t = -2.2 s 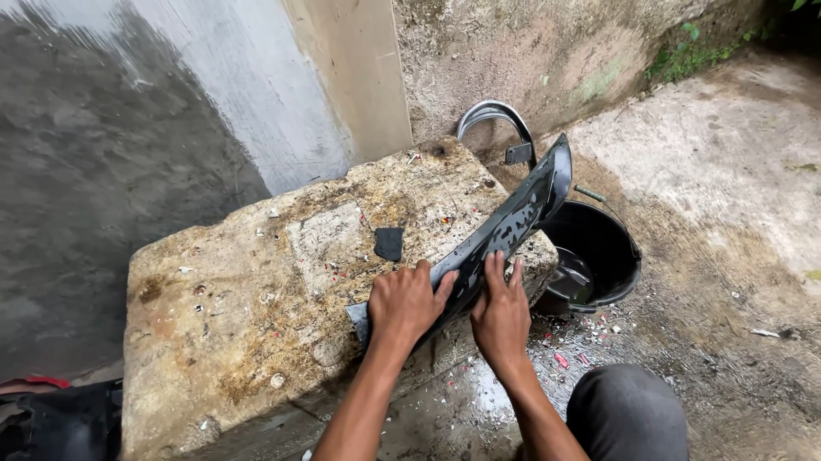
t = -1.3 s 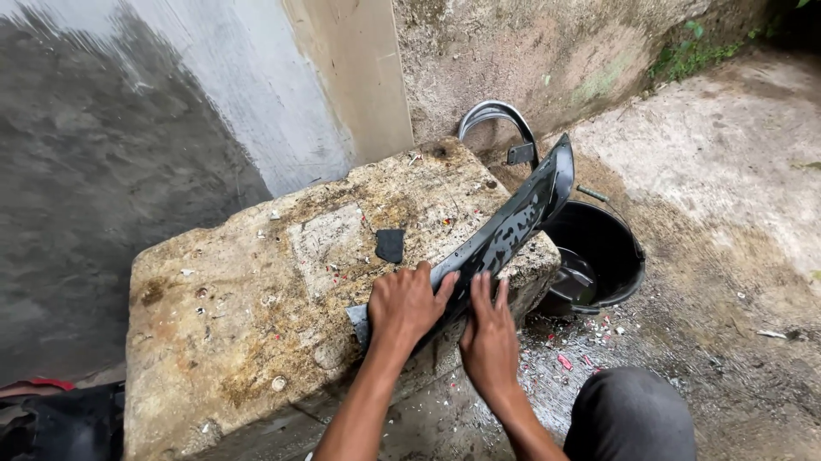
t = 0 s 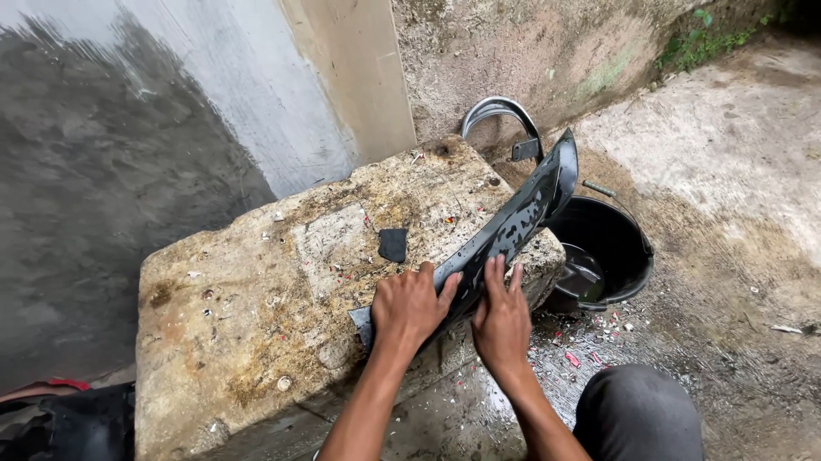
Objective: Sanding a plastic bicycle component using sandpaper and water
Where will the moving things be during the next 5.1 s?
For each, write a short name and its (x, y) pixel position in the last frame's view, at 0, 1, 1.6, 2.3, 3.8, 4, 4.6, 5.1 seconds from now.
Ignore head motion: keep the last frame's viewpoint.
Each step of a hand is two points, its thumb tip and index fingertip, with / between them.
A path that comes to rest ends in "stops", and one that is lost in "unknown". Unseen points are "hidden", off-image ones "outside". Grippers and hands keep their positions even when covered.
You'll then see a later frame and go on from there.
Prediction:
right hand: (485, 291)/(493, 258) (483, 305)/(487, 269) (484, 309)/(483, 272) (480, 312)/(484, 278) (485, 316)/(484, 278) (484, 306)/(487, 272) (491, 302)/(487, 264) (480, 317)/(481, 281)

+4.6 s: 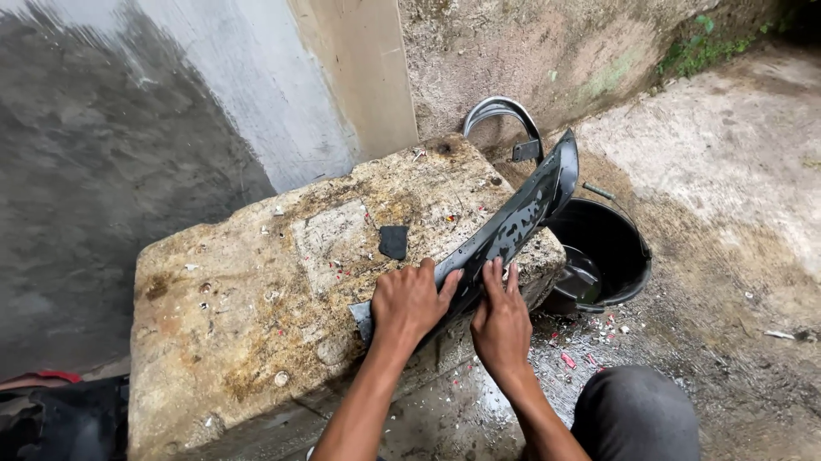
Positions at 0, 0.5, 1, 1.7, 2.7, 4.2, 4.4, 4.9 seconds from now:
right hand: (490, 300)/(488, 263) (479, 315)/(481, 280) (488, 303)/(489, 266) (490, 301)/(488, 265) (490, 300)/(491, 265) (488, 305)/(488, 265) stops

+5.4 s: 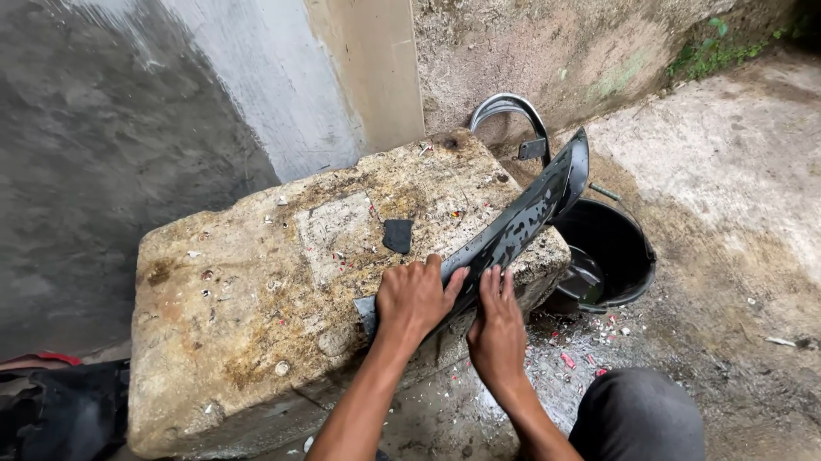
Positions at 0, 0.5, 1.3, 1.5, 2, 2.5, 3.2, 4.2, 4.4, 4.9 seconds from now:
dark piece of sandpaper: hidden hidden hidden hidden (541, 282) hidden hidden (547, 277) (562, 254) hidden
left hand: (460, 271)/(425, 274) (460, 271)/(425, 279) (461, 271)/(424, 277) (460, 272)/(426, 278) (461, 273)/(425, 277) (462, 276)/(429, 279) (461, 276)/(429, 279) (455, 269)/(423, 272) (453, 262)/(423, 267) (433, 250)/(419, 267)
right hand: (491, 312)/(488, 270) (500, 306)/(501, 258) (490, 318)/(489, 274) (495, 314)/(494, 265) (539, 289)/(546, 265) (491, 289)/(498, 258) (492, 292)/(497, 259) (570, 285)/(570, 268) (583, 263)/(581, 246) (487, 296)/(457, 283)

